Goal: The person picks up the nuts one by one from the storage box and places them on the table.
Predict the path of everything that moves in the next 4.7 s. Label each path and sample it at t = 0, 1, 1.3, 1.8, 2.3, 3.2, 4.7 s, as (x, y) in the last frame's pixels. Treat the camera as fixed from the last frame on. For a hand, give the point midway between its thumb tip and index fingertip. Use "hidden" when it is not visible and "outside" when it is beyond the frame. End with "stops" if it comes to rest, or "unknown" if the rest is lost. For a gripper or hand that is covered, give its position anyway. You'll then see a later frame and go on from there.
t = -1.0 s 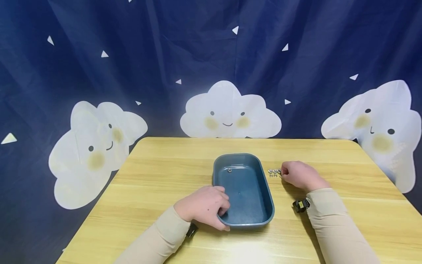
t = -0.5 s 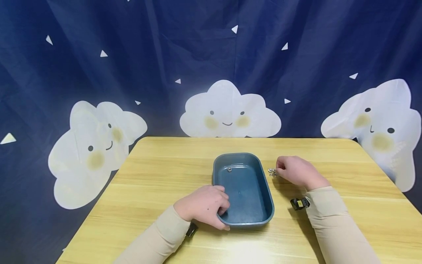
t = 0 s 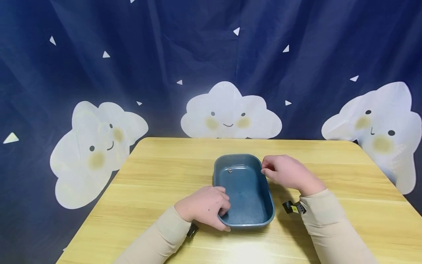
right hand: (264, 173) (236, 171) (231, 172) (227, 172) (228, 176) (234, 181) (235, 168)

